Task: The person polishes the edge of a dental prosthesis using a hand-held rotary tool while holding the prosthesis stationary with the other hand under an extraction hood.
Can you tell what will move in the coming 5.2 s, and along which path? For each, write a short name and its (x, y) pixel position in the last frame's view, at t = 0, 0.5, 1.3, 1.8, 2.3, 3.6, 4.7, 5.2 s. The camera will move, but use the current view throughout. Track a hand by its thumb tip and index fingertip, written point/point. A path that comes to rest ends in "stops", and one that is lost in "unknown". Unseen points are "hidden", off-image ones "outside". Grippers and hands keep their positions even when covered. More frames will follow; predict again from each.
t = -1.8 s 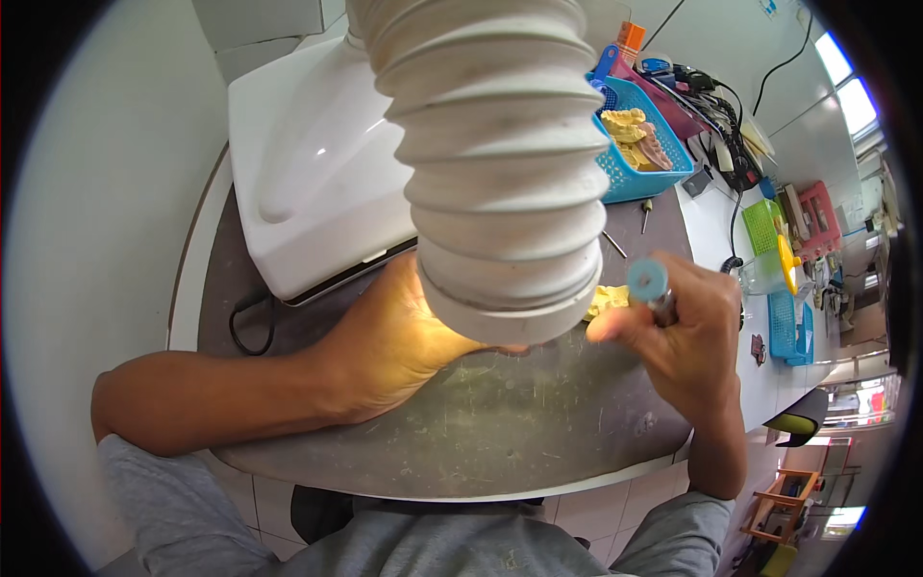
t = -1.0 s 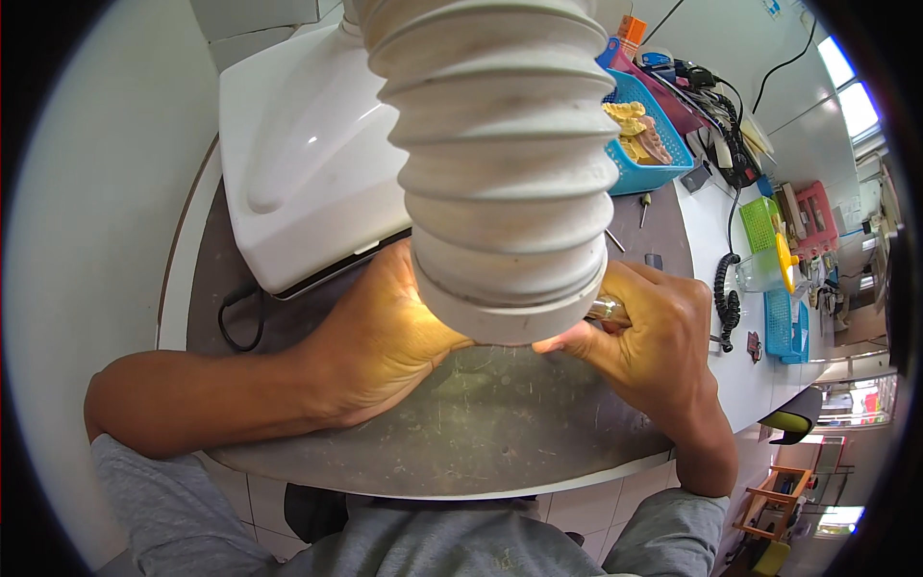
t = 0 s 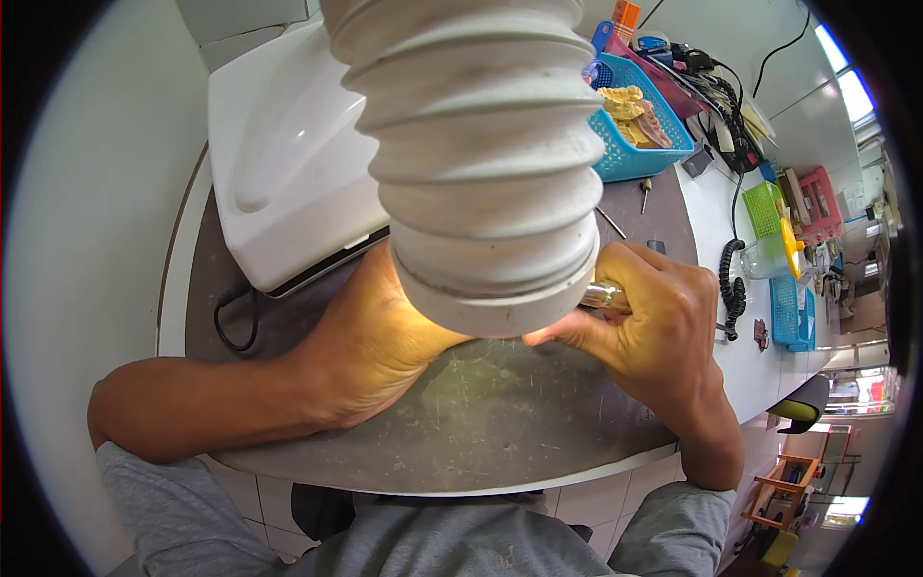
rotary handpiece with teal polishing wheel: (619, 297) (707, 198) (738, 167) (743, 177) (759, 163) (612, 300) stops
small yellow dental model with prosthesis: hidden (496, 294) (521, 310) (536, 319) hidden hidden hidden hidden
left hand: (518, 316)/(505, 245) (491, 291)/(498, 267) (533, 328)/(540, 307) (534, 324)/(544, 300) (529, 291)/(538, 263) (510, 309)/(511, 262) (528, 317)/(522, 288) (523, 311)/(523, 281)
right hand: (518, 340)/(620, 310) (629, 201)/(665, 226) (735, 138)/(739, 149) (742, 151)/(740, 156) (753, 131)/(749, 135) (518, 343)/(611, 299) stops

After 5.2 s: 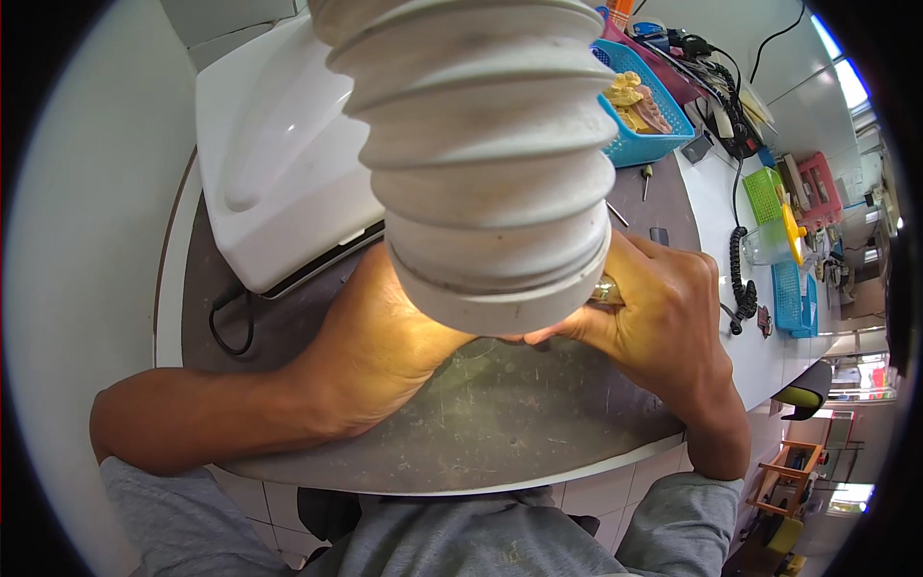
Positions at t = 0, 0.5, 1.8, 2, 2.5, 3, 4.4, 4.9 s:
left hand: (525, 303)/(523, 272) (531, 312)/(524, 280) (541, 302)/(537, 294) (538, 304)/(535, 288) (536, 301)/(535, 282) (543, 301)/(546, 294) (543, 307)/(548, 285) (541, 313)/(543, 282)

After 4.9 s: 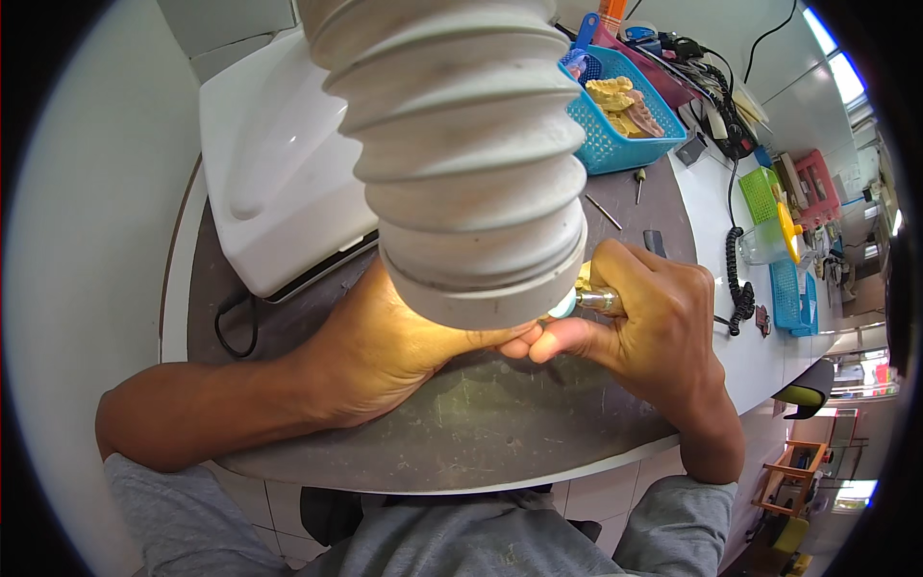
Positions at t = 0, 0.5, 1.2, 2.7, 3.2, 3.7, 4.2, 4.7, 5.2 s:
left hand: (529, 314)/(531, 284) (515, 306)/(533, 295) (516, 304)/(534, 294) (517, 311)/(522, 286) (512, 310)/(528, 289) (509, 304)/(527, 291) (511, 300)/(534, 286) (513, 308)/(534, 294) (516, 306)/(537, 298)

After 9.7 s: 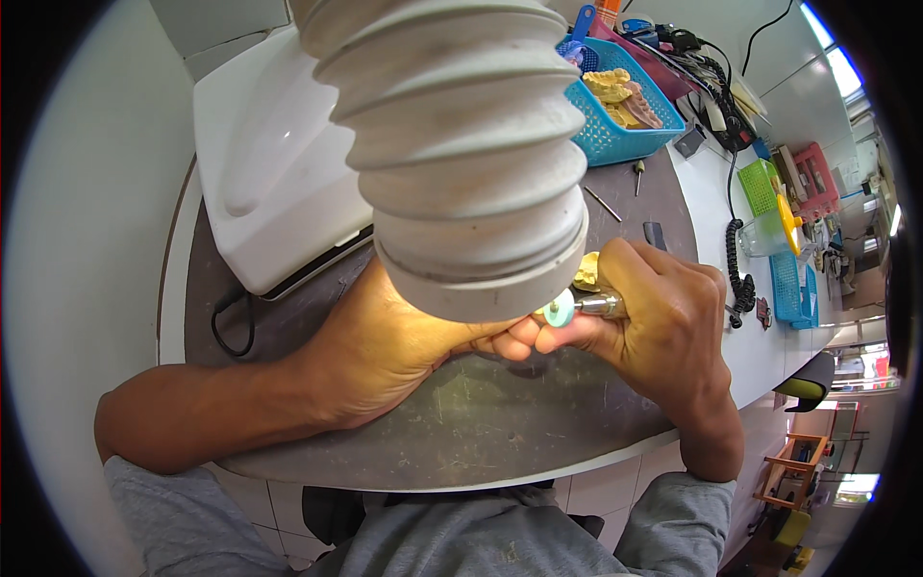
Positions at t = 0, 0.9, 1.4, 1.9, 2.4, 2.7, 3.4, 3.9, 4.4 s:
left hand: (519, 296)/(535, 277) (527, 302)/(536, 280) (531, 302)/(538, 277) (525, 301)/(541, 288) (536, 310)/(536, 283) (520, 307)/(539, 295) (510, 309)/(526, 287) (511, 303)/(526, 281) (508, 296)/(540, 275)

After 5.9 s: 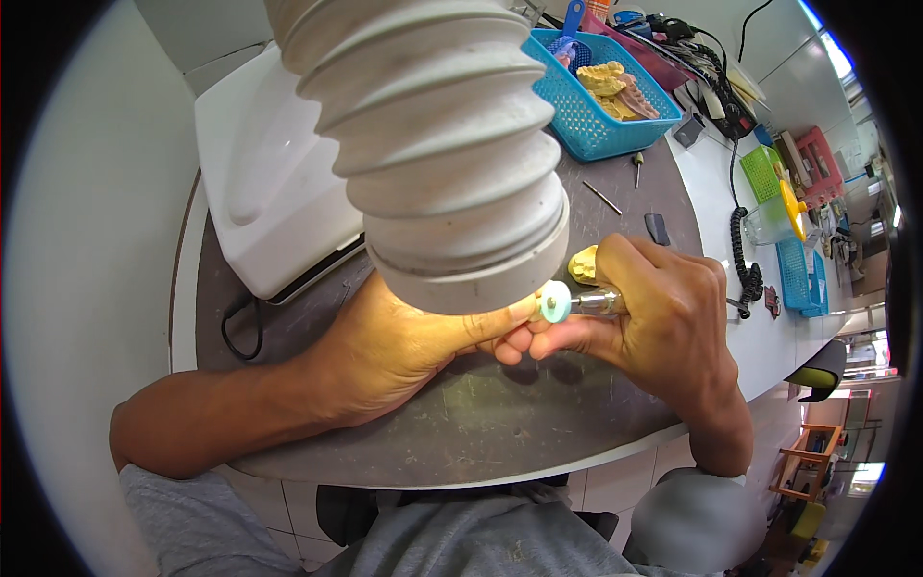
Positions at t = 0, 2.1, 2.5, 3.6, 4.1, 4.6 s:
rotary handpiece with teal polishing wheel: (616, 303) (623, 304) (638, 300) (635, 292) (631, 299) (642, 289)
left hand: (512, 296)/(539, 289) (505, 297)/(542, 286) (519, 300)/(545, 266) (537, 312)/(533, 268) (512, 294)/(522, 272) (516, 296)/(530, 274)
right hand: (534, 349)/(617, 284) (535, 362)/(620, 287) (541, 359)/(632, 294) (553, 302)/(611, 289) (555, 296)/(608, 288) (549, 303)/(612, 289)

